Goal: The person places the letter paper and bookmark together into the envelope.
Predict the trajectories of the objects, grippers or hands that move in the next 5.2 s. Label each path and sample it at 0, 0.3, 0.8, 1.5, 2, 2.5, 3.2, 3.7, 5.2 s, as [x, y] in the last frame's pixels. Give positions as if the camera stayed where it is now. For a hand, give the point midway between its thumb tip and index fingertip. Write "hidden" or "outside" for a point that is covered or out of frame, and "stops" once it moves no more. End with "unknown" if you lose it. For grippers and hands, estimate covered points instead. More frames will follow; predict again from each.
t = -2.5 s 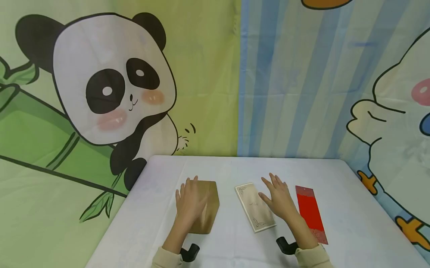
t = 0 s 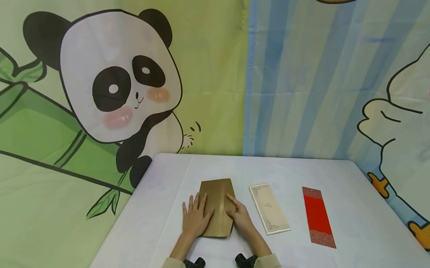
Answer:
left hand: [208, 202] [214, 204] [220, 205] [223, 203] [220, 201] stops
right hand: [225, 203] [229, 206] [233, 206] [232, 205] [232, 206] [232, 206] [230, 212] [268, 202] [263, 209]

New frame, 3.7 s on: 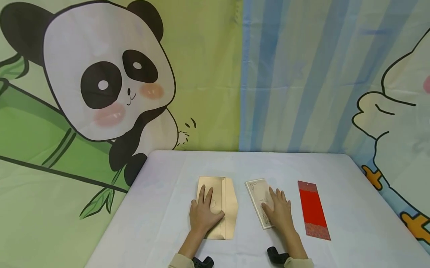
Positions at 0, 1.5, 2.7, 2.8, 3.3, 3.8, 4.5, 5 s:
cream folded letter paper: [261, 203] [258, 208] [234, 210] [234, 210] [231, 211] [229, 211] stops
right hand: [264, 198] [259, 204] [236, 206] [236, 206] [232, 207] [229, 210] stops

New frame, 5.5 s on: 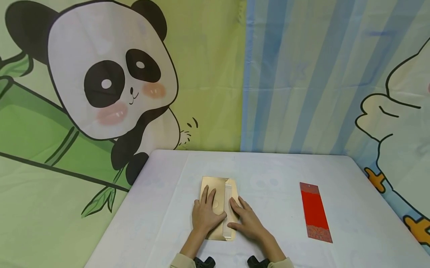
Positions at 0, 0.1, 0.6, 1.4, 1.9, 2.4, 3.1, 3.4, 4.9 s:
red bookmark: [315, 211] [315, 211] [315, 211] [315, 211] [315, 211] [315, 211] [315, 211] [315, 211] [284, 207]
right hand: [228, 212] [228, 213] [228, 214] [224, 213] [223, 212] [223, 212] [227, 210] [273, 199] [283, 199]

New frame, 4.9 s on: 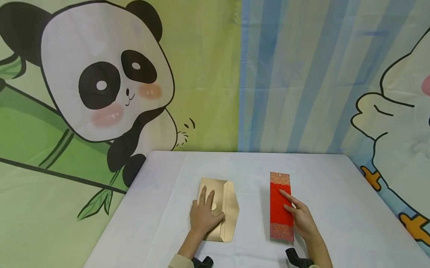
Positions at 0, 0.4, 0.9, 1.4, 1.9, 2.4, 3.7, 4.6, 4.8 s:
red bookmark: [282, 207] [249, 209] [237, 213] [235, 213] [235, 210] [234, 210] [227, 212] stops
right hand: [281, 198] [250, 202] [239, 205] [236, 206] [237, 201] [236, 202] [230, 212] stops

